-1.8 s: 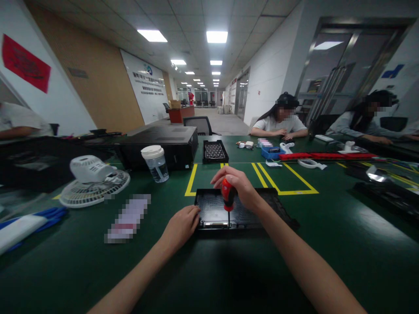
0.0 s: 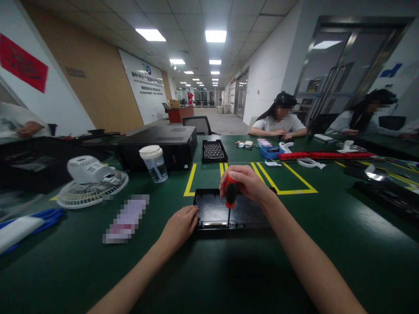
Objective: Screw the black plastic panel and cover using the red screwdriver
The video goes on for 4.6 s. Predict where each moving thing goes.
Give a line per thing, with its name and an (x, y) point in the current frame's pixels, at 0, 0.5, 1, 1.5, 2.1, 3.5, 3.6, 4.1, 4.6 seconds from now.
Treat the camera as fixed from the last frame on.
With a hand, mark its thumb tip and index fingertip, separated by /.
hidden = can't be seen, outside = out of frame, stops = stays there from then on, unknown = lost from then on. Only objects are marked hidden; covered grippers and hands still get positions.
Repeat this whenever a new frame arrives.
right hand: (230, 175)/(225, 182) (226, 178)/(222, 185) (224, 180)/(224, 184) (223, 179)/(225, 182) (221, 178)/(227, 180) (220, 176)/(232, 180) stops

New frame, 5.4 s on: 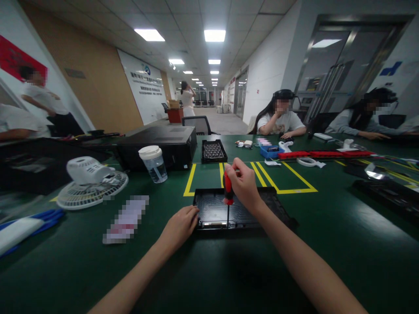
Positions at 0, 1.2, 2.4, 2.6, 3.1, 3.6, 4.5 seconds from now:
right hand: (226, 166)/(235, 177) (229, 173)/(215, 181) (227, 173)/(221, 182) (226, 173)/(221, 182) (224, 174)/(222, 183) (221, 174)/(222, 184) (227, 170)/(226, 182)

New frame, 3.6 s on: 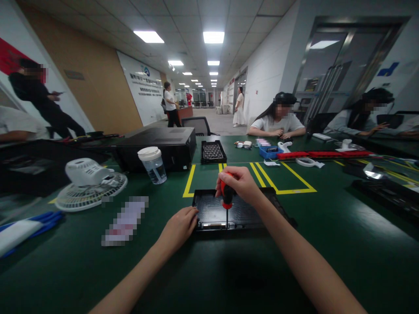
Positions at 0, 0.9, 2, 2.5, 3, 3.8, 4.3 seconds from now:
right hand: (220, 175)/(221, 185) (226, 170)/(224, 183) (223, 171)/(226, 182) (221, 172)/(229, 182) (221, 171)/(235, 181) stops

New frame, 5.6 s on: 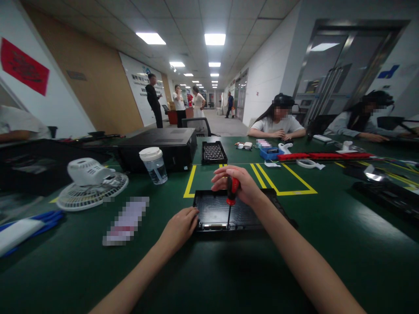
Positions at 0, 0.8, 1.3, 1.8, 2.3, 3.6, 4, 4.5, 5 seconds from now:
right hand: (227, 172)/(217, 174) (234, 174)/(226, 186) (230, 179)/(222, 188) (231, 178)/(224, 186) (231, 176)/(223, 184) (230, 178)/(225, 183) (230, 178)/(227, 181) (229, 180)/(231, 180) (227, 184)/(231, 180)

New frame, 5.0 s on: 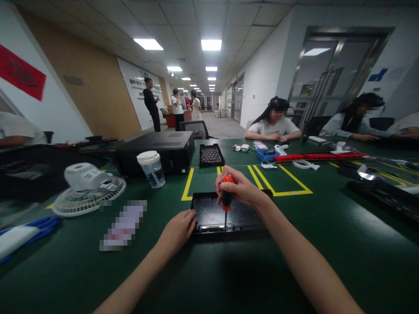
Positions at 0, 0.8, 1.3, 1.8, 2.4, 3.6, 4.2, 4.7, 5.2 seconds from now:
red and black screwdriver: (227, 200) (243, 183) (259, 180) (259, 181) (259, 181) (260, 186) (255, 192) (253, 195) (252, 204)
small black screw: hidden hidden hidden hidden hidden (224, 219) (218, 226) (217, 227) (219, 232)
left hand: (195, 220)/(198, 215) (201, 215)/(202, 211) (223, 203)/(230, 198) unknown
right hand: (221, 186)/(226, 181) (251, 150)/(246, 161) (267, 145)/(264, 154) (266, 146)/(264, 156) (268, 145)/(265, 155) (288, 146)/(279, 161) (291, 149)/(280, 170) (289, 153)/(278, 174) (299, 172)/(280, 191)

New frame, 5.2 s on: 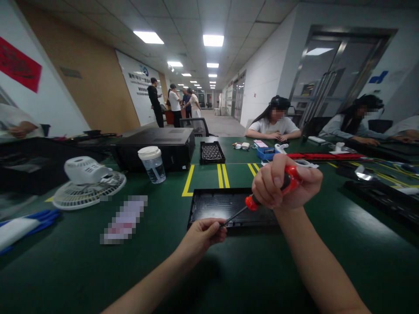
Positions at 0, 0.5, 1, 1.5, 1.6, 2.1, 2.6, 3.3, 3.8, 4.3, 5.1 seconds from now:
red and black screwdriver: (259, 198) (257, 197) (256, 191) (246, 191) (241, 191) (222, 188) (212, 194) stops
small black screw: (223, 225) (222, 224) (223, 219) (222, 217) (219, 218) (209, 218) hidden hidden hidden hidden hidden
left hand: (223, 222)/(226, 222) (218, 217)/(225, 216) (195, 225)/(195, 201) (198, 230)/(201, 208) (199, 230)/(201, 208) (205, 227)/(204, 217) stops
right hand: (307, 167)/(286, 186) (301, 165)/(284, 183) (290, 158)/(276, 175) (262, 164)/(256, 175) (256, 164)/(251, 175) (227, 161)/(223, 171) (210, 169)/(208, 178) (207, 170)/(206, 179) stops

